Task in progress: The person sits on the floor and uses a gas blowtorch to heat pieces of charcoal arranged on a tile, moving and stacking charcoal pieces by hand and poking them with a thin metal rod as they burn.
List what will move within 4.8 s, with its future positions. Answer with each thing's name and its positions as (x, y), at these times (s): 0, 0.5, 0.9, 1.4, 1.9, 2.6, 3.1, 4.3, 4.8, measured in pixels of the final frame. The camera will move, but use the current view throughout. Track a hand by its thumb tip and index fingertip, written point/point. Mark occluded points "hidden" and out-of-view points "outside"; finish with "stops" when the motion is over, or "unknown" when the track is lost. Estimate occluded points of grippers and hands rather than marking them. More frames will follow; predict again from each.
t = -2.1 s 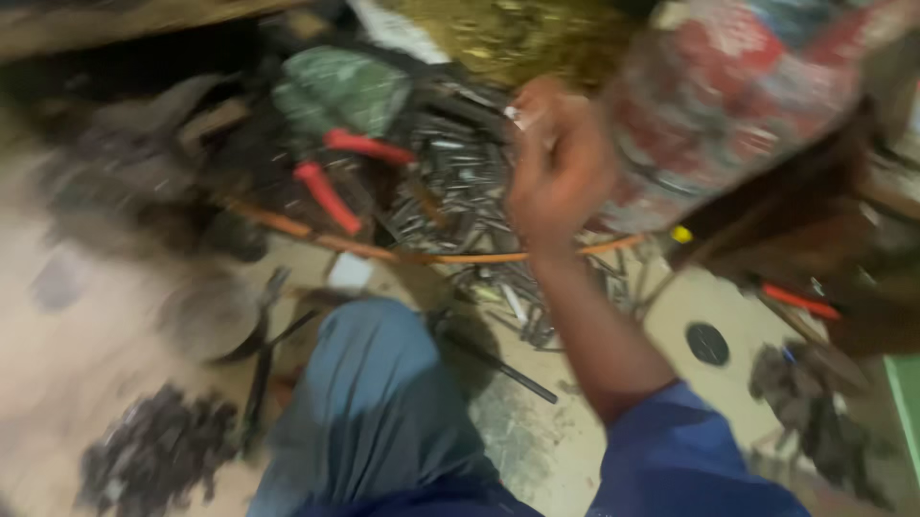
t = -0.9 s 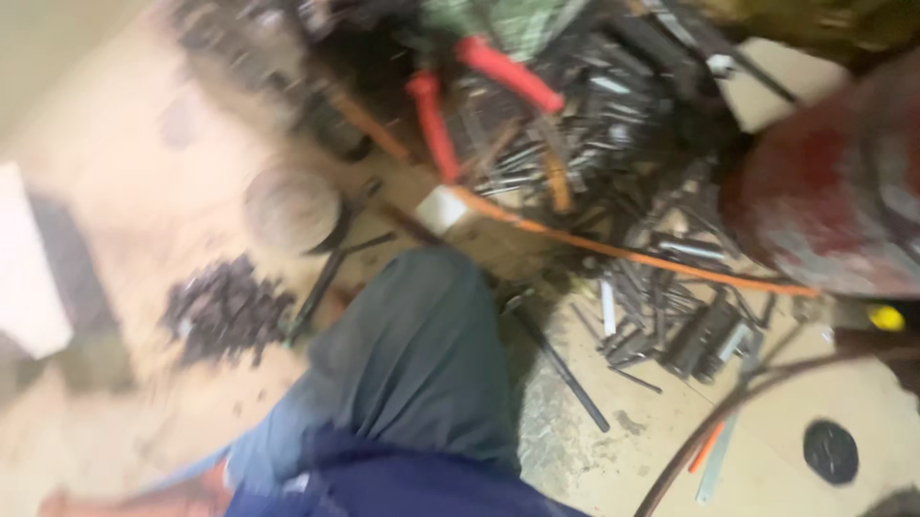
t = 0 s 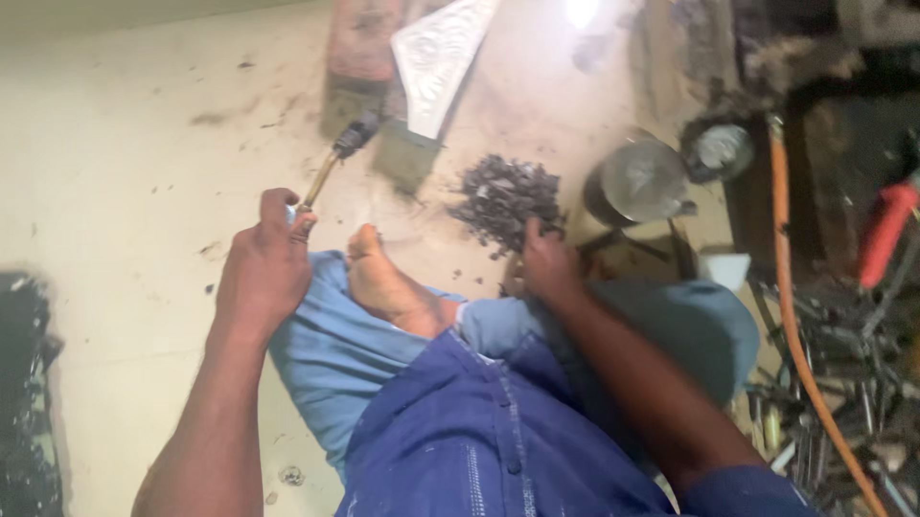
brass gas blowtorch with dark handle: (313, 191) (360, 214) (365, 213) (357, 210) (333, 205) (390, 158) (359, 208) (336, 207) (329, 211)
metal gas lighter with green grip: (538, 235) (500, 217) (446, 185) (451, 187) (448, 248) stops
left hand: (314, 216)/(296, 200) (356, 227)/(342, 224) (363, 215)/(348, 216) (349, 213)/(339, 219) (328, 217)/(319, 200) (383, 220)/(366, 170) (345, 281)/(351, 272) (329, 282)/(330, 273) (325, 287)/(325, 275)
right hand: (525, 250)/(531, 222) (545, 211)/(538, 191) (477, 158)/(468, 148) (480, 166)/(475, 158) (451, 295)/(438, 263) (369, 229)/(383, 176) (510, 189)/(550, 164) (505, 203)/(506, 166) (547, 197)/(546, 184)

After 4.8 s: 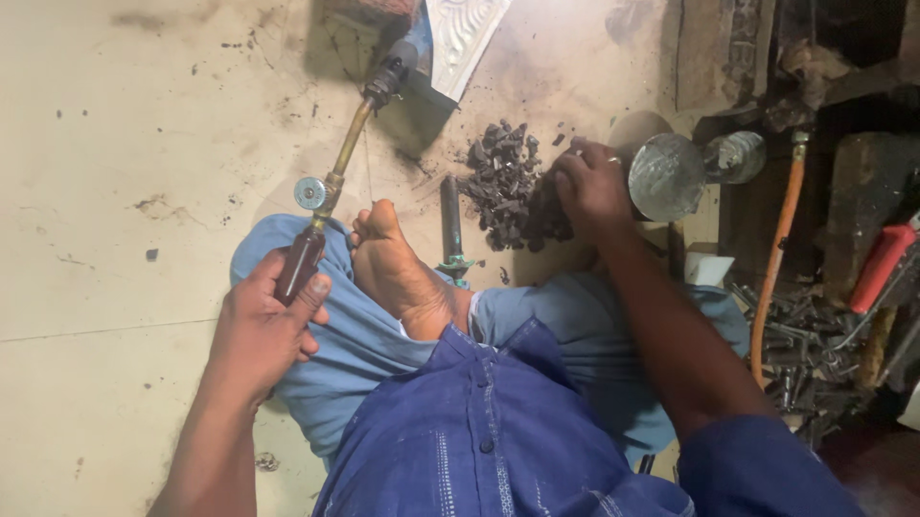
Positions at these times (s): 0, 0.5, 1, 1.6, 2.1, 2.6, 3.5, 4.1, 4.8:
brass gas blowtorch with dark handle: (333, 182) (332, 189) (321, 186) (341, 176) (341, 189) (360, 185) (409, 185) (425, 208) (373, 171)
pile of charcoal pieces: (515, 187) (522, 177) (536, 176) (551, 187) (556, 173) (559, 170) (546, 185) stops
handful of charcoal pieces: hidden hidden hidden hidden hidden (512, 157) (524, 186) (527, 194) (539, 197)
left hand: (332, 278)/(323, 258) (331, 280)/(322, 262) (321, 282)/(313, 261) (339, 277)/(326, 255) (342, 284)/(324, 263) (356, 281)/(336, 260) (387, 283)/(370, 254) (394, 307)/(377, 261) (357, 282)/(338, 258)
right hand: (556, 177)/(557, 163) (548, 242)/(535, 228) (485, 167)/(483, 132) (491, 234)/(484, 184) (492, 202)/(487, 183) (504, 148)/(514, 145) (529, 165)/(515, 175) (532, 168)/(518, 175) (548, 166)/(539, 178)

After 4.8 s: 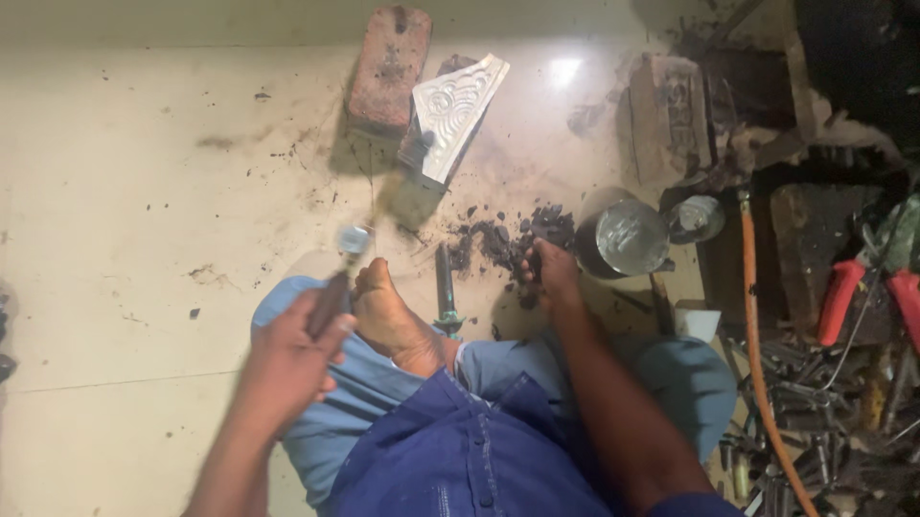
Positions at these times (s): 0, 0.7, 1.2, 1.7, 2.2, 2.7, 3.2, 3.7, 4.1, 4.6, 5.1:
brass gas blowtorch with dark handle: (367, 230) (211, 214) (234, 222) (247, 221) (262, 220) (271, 222) (274, 217) (278, 218) (279, 217) (282, 218) (263, 217)
handful of charcoal pieces: (532, 267) hidden hidden (460, 118) (460, 118) (468, 108) (454, 106) (455, 105) (453, 104) (448, 106) (447, 99)
left hand: (349, 318)/(337, 301) (230, 292)/(231, 294) (245, 297)/(241, 300) (253, 301)/(252, 307) (264, 300)/(261, 304) (272, 301)/(266, 304) (274, 295)/(266, 299) (278, 291)/(270, 300) (277, 292)/(270, 296) (280, 295)/(271, 294) (267, 294)/(259, 299)
right hand: (535, 238)/(528, 249) (437, 97)/(453, 93) (430, 104)/(445, 95) (477, 71)/(479, 81) (497, 68)/(507, 85) (488, 66)/(494, 83) (463, 105)/(475, 116) (462, 131)/(467, 145) (460, 135)/(462, 144) (466, 134)/(459, 127) (431, 157)/(448, 151)

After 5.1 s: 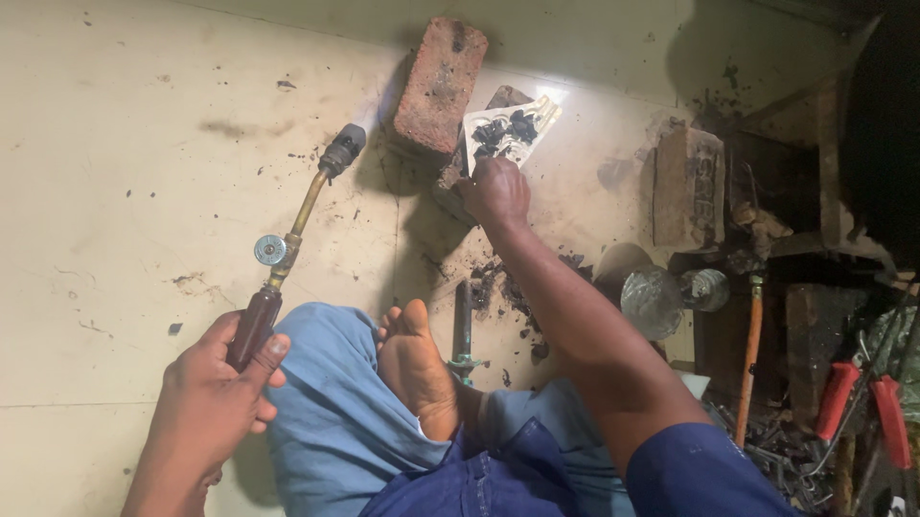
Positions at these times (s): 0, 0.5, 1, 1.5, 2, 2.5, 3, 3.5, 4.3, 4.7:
brass gas blowtorch with dark handle: (292, 240) (308, 242) (301, 239) (294, 238) (387, 258) (418, 273) (406, 279) (392, 277) (424, 285) (419, 287)
pile of charcoal pieces: (523, 304) (523, 304) (523, 304) (523, 304) (523, 304) (523, 304) (523, 304) (523, 304) (523, 304) (555, 279)
left hand: (292, 332)/(273, 332) (304, 333)/(284, 328) (301, 329)/(279, 321) (300, 327)/(277, 321) (368, 347)/(344, 330) (397, 365)/(370, 344) (383, 374)/(355, 349) (375, 370)/(348, 350) (404, 373)/(376, 348) (398, 375)/(367, 348)
right hand: (460, 183)/(478, 179) (484, 174)/(481, 165) (463, 178)/(462, 172) (504, 148)/(505, 143) (565, 261)/(559, 252) (540, 301)/(540, 285) (450, 331)/(467, 329) (506, 323)/(515, 315) (553, 334)/(565, 328) (534, 299)/(533, 284)

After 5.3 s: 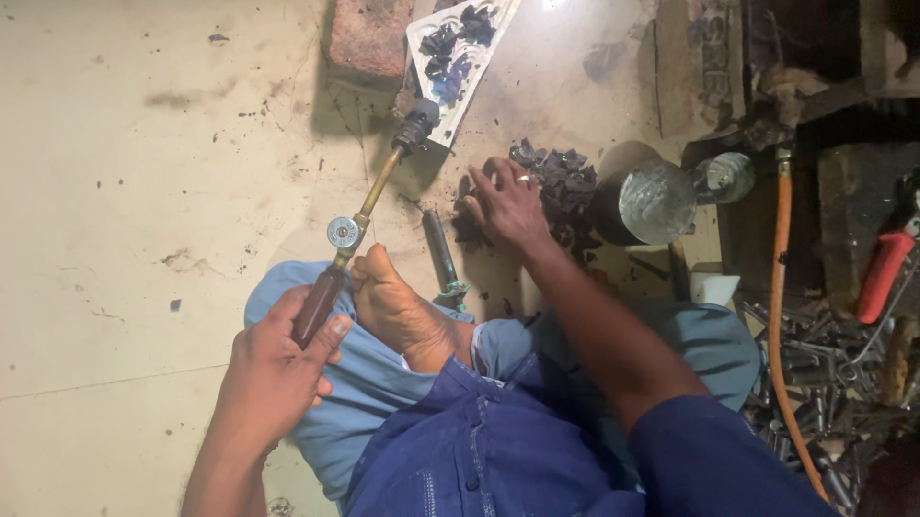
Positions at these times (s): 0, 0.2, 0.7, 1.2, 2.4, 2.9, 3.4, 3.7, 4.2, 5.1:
brass gas blowtorch with dark handle: (359, 221) (355, 218) (377, 225) (372, 219) (349, 217) (350, 224) (345, 213) (231, 180) (201, 191) (238, 194)
handful of charcoal pieces: hidden hidden hidden hidden (532, 217) (549, 220) (537, 166) (530, 133) (511, 98) (472, 27)
left hand: (355, 312)/(329, 296) (351, 310)/(327, 297) (365, 316)/(340, 295) (362, 314)/(339, 294) (344, 312)/(321, 298) (347, 318)/(322, 307) (338, 313)/(316, 302) (257, 292)/(248, 278) (227, 286)/(223, 286) (256, 287)/(245, 286)
right hand: (471, 204)/(476, 171) (462, 218)/(463, 195) (520, 195)/(509, 171) (473, 237)/(488, 192) (533, 192)/(526, 201) (554, 188)/(542, 200) (537, 191)/(536, 207) (538, 108)/(533, 120) (479, 9)/(492, 27) (455, 93)/(458, 84)

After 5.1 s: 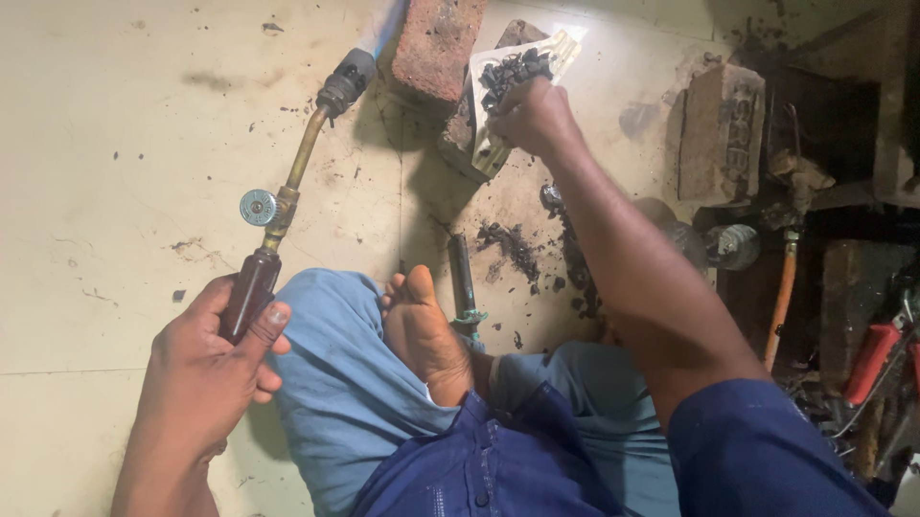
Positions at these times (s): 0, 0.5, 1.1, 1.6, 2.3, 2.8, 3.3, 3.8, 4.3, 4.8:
brass gas blowtorch with dark handle: (286, 197) (290, 200) (335, 204) (434, 175) (475, 109) (456, 132) (471, 158) (461, 208) (441, 230) (423, 208)
pile of charcoal pieces: (566, 251) (566, 251) (566, 251) (566, 251) (566, 251) (566, 251) (566, 251) (566, 251) (566, 251) (545, 240)
left hand: (293, 297)/(274, 291) (294, 302)/(274, 294) (327, 301)/(306, 286) (402, 256)/(377, 241) (445, 172)/(412, 149) (424, 197)/(391, 176) (431, 224)/(396, 201) (413, 284)/(374, 261) (385, 310)/(356, 282) (371, 286)/(352, 244)
right hand: (495, 124)/(499, 115) (505, 126)/(500, 114) (582, 66)/(573, 59) (518, 260)/(527, 239) (522, 262)/(525, 257) (514, 266)/(520, 264) (519, 282)/(526, 272) (590, 265)/(584, 256) (571, 259)/(575, 242) (549, 230)/(563, 184)

